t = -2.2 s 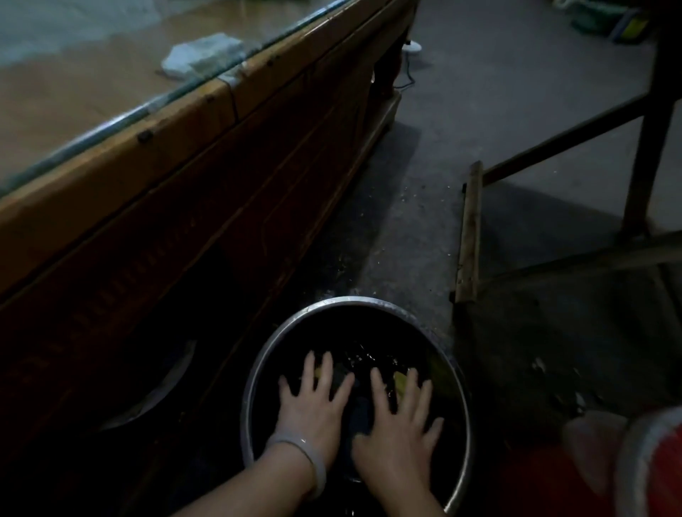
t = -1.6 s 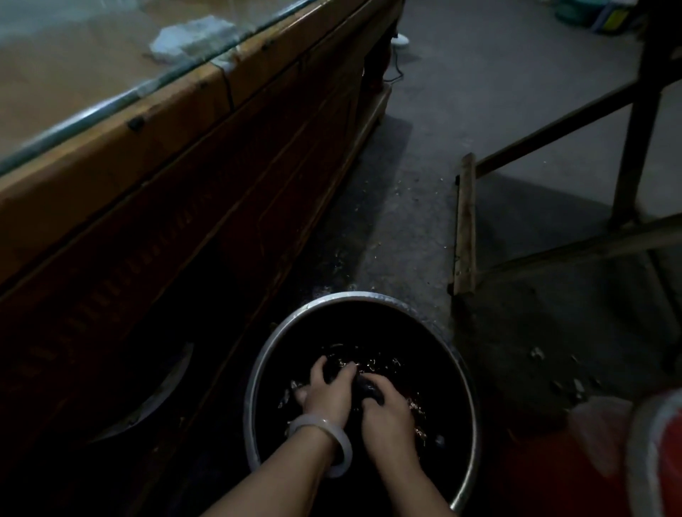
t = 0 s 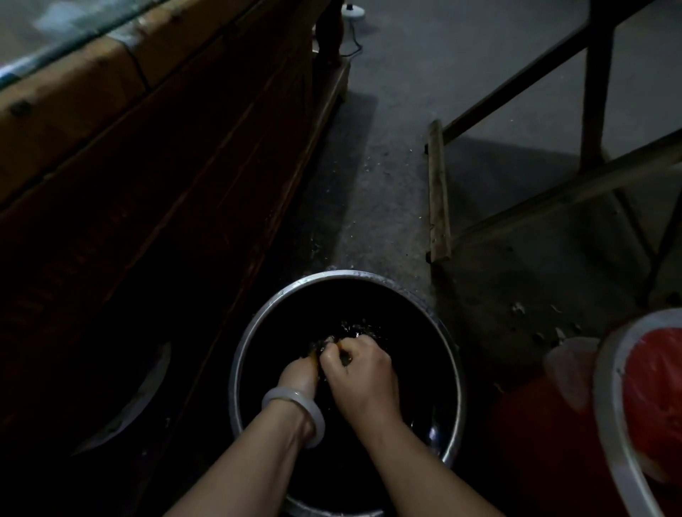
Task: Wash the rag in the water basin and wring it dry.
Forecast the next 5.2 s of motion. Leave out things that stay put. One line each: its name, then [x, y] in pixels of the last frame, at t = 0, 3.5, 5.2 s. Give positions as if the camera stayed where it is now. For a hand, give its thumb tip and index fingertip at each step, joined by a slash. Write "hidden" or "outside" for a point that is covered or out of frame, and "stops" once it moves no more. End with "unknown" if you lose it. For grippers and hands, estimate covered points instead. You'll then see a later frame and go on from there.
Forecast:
dark gray and yellow rag: [328, 358] [336, 350] [340, 375]
right hand: [325, 344]/[336, 374] [328, 347]/[337, 355] [364, 345]/[384, 354]

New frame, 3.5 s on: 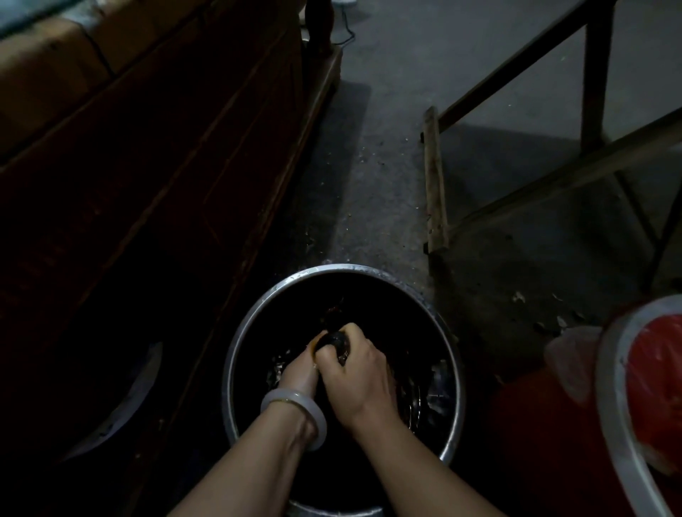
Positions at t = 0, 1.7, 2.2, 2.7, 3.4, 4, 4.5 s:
dark gray and yellow rag: [331, 345] [337, 370] [334, 362] [336, 357] [329, 358] [332, 363] [343, 360]
left hand: [315, 342]/[321, 344] [316, 336]/[320, 350] [313, 325]/[332, 359] [333, 344]/[341, 359] [318, 338]/[331, 359] [321, 369]/[299, 360] [339, 380]/[347, 352]
right hand: [322, 343]/[331, 351] [361, 339]/[382, 347] [315, 373]/[317, 359] [335, 319]/[344, 342] [314, 357]/[324, 361] [351, 359]/[376, 345] [358, 366]/[346, 355]

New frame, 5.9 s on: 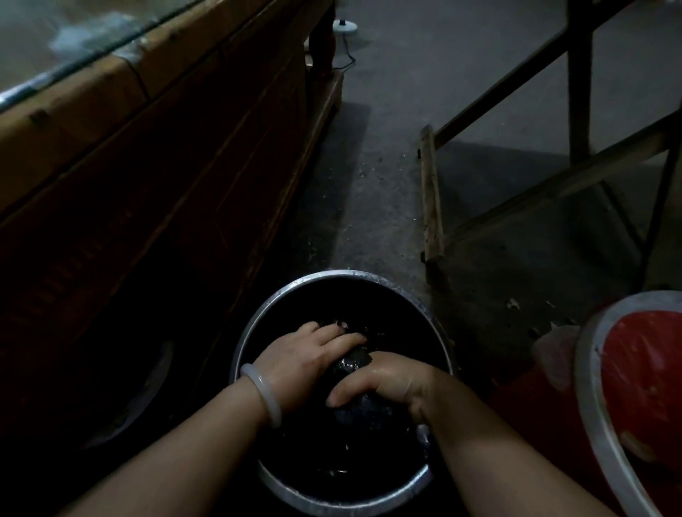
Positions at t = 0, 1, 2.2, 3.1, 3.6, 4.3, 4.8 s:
dark gray and yellow rag: [348, 371] [344, 333] [336, 381] [359, 391] [336, 372] [350, 359] [354, 368]
left hand: [345, 381]/[365, 333] [335, 357]/[325, 309] [325, 402]/[329, 403] [352, 367]/[361, 345] [332, 373]/[333, 368] [347, 391]/[345, 384] [362, 410]/[349, 391]
right hand: [332, 405]/[323, 392] [348, 363]/[351, 339] [340, 410]/[329, 363] [329, 401]/[339, 407] [334, 393]/[336, 375] [334, 344]/[328, 317] [354, 356]/[345, 330]

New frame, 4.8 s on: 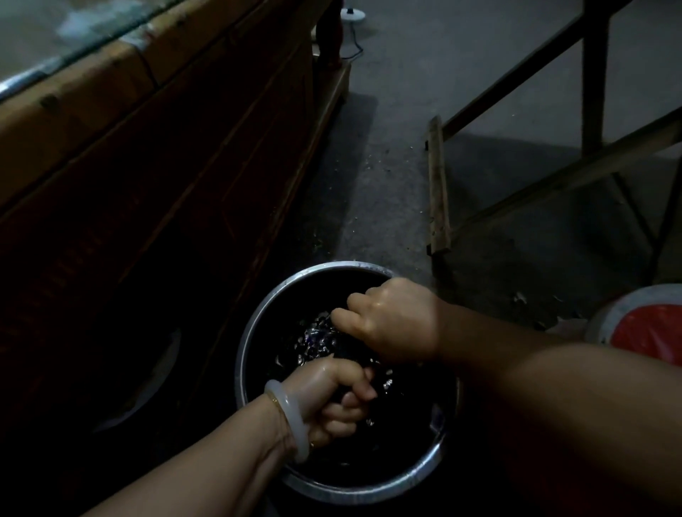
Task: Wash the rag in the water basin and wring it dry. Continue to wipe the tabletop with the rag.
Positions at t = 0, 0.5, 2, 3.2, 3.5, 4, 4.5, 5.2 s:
dark gray and yellow rag: [360, 357] [339, 314] [366, 294] hidden hidden hidden hidden outside
left hand: [368, 398]/[355, 380] [342, 357]/[330, 303] [337, 242]/[365, 253] outside unknown
right hand: [360, 345]/[351, 320] [358, 329]/[366, 278] [349, 258]/[337, 268] unknown

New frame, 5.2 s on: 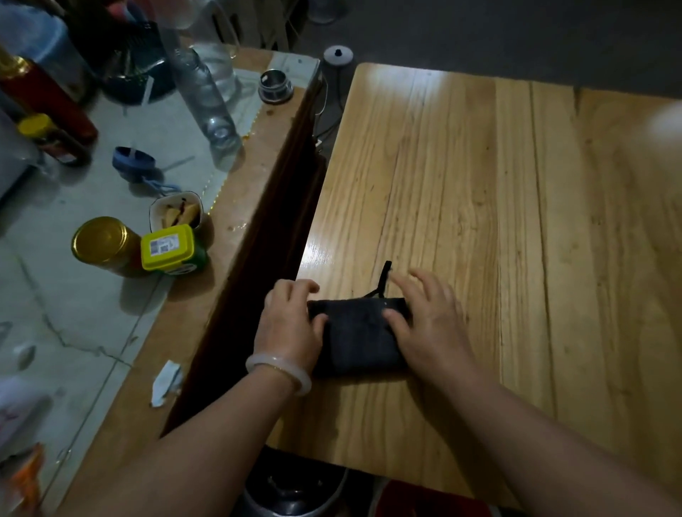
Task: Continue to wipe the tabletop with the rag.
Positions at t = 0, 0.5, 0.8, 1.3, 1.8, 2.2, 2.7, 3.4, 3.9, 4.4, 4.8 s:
dark gray and yellow rag: [360, 336] [361, 334] [357, 331] [357, 328] [356, 333] [357, 269] [329, 288] [330, 416] [368, 288] [420, 418] [450, 331]
left hand: [324, 310]/[318, 287] [332, 321]/[337, 321] [297, 311]/[313, 298] [266, 317]/[276, 298] [277, 335]/[269, 322] [290, 328]/[285, 328] [282, 331]/[282, 333] [237, 352]/[236, 337] [291, 323]/[289, 319] [356, 298]/[347, 295] [372, 284]/[360, 286]
right hand: [387, 305]/[393, 269] [341, 360]/[329, 311] [339, 351]/[332, 305] [339, 351]/[334, 306] [343, 365]/[319, 335] [334, 284]/[331, 252] [304, 301]/[303, 268] [339, 448]/[307, 438] [348, 306]/[342, 274] [426, 457]/[393, 429] [440, 359]/[417, 327]

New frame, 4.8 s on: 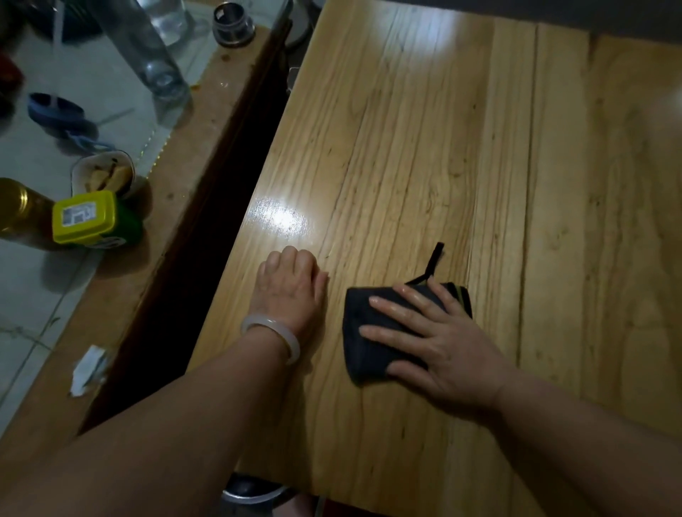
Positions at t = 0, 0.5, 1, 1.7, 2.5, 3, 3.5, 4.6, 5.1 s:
dark gray and yellow rag: [403, 330] [425, 200] [363, 222] [313, 173] [418, 251] [459, 175] [466, 141] [380, 77] [321, 144]
left hand: [320, 271]/[307, 272] [321, 267]/[309, 274] [320, 273]/[311, 278] [319, 271]/[309, 275] [318, 273]/[307, 279] [317, 274]/[307, 281] [402, 167]/[389, 174] [408, 168]/[397, 173] unknown
right hand: [388, 363]/[366, 324] [400, 213]/[399, 179] [338, 239]/[328, 208] [288, 188]/[275, 162] [399, 278]/[380, 246] [438, 191]/[427, 162] [440, 151]/[442, 122] [354, 86]/[345, 60] [320, 168]/[287, 161]

